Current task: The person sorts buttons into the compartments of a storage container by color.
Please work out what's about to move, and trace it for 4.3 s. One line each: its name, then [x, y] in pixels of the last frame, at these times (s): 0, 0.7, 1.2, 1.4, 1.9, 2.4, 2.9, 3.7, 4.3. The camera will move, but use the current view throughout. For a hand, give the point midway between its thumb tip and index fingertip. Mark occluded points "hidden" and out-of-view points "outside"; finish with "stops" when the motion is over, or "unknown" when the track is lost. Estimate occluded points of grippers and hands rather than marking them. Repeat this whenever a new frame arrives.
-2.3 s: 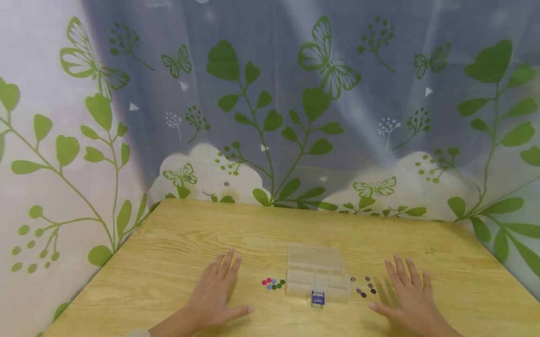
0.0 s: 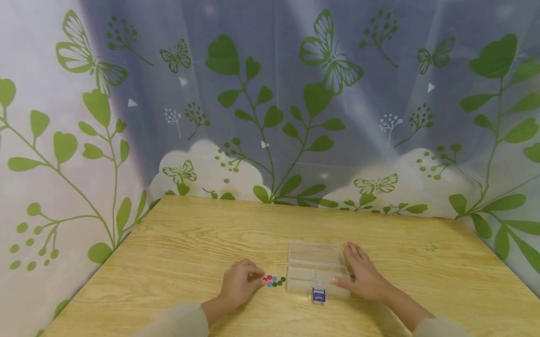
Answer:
red button: [265, 278] [265, 278] [264, 278] [264, 279] [264, 277] [265, 276] [270, 271] [282, 269] [296, 268]
left hand: [266, 274] [267, 275] [266, 275] [265, 274] [263, 273] [263, 271] [268, 268] [279, 265] [292, 263]

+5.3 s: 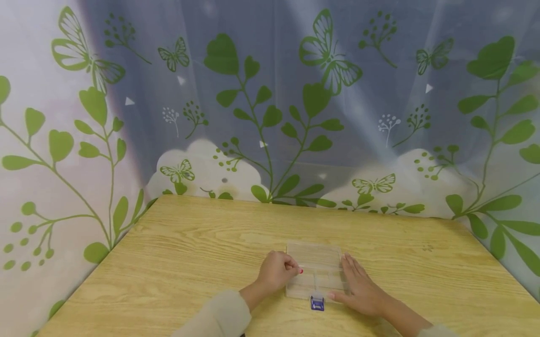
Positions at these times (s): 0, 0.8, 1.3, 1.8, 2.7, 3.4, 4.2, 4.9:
left hand: [297, 265] [292, 260] [285, 261] [275, 260] [268, 269] [268, 271] [268, 269] [267, 266]

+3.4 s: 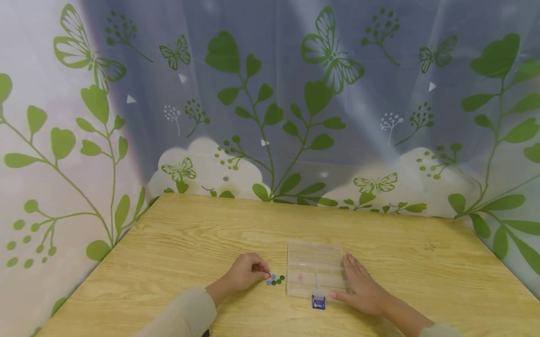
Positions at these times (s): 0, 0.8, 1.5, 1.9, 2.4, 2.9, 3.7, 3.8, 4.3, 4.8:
red button: [269, 275] [269, 273] [269, 269] [272, 267] [277, 265] [287, 262] [303, 265] [306, 267] [307, 269] [305, 279]
left hand: [270, 270] [269, 268] [268, 265] [270, 263] [274, 261] [283, 258] [299, 261] stops

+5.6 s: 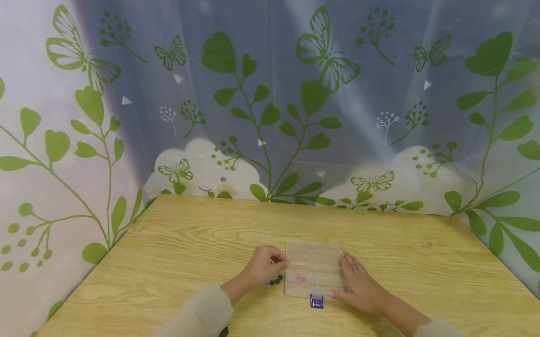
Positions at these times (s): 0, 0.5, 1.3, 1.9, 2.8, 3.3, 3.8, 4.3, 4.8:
light blue button: [272, 276] [272, 276] [272, 277] [271, 278] [272, 274] [272, 273] [278, 270] [283, 271] [296, 278]
left hand: [288, 260] [275, 264] [273, 271] [273, 272] [272, 270] [272, 268] [275, 265] [280, 267] [291, 272]

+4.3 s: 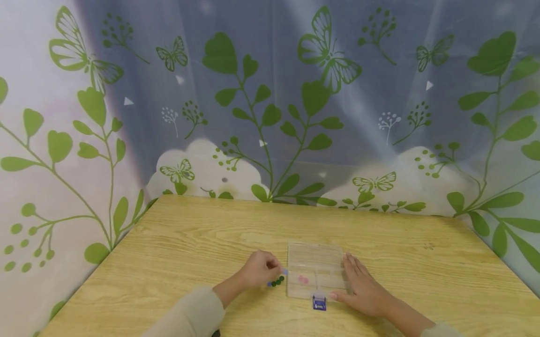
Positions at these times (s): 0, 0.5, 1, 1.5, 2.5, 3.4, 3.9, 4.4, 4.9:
light blue button: [284, 271] [298, 278] [305, 283] [303, 292] stops
left hand: [282, 267] [292, 273] [303, 279] [302, 278] [283, 267] [271, 273] [270, 276] stops

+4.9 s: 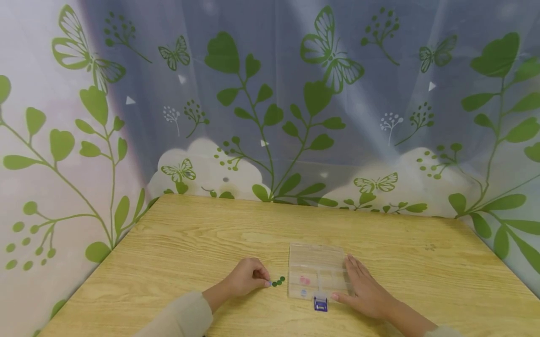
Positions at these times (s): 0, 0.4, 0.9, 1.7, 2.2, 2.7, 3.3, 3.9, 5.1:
light blue button: [270, 284] [272, 283] [271, 279] [278, 276] [291, 274] [301, 278] [307, 281] [307, 289] [307, 289]
left hand: [270, 278] [271, 277] [271, 275] [278, 272] [287, 270] [296, 273] [303, 276] [299, 272] [280, 273]

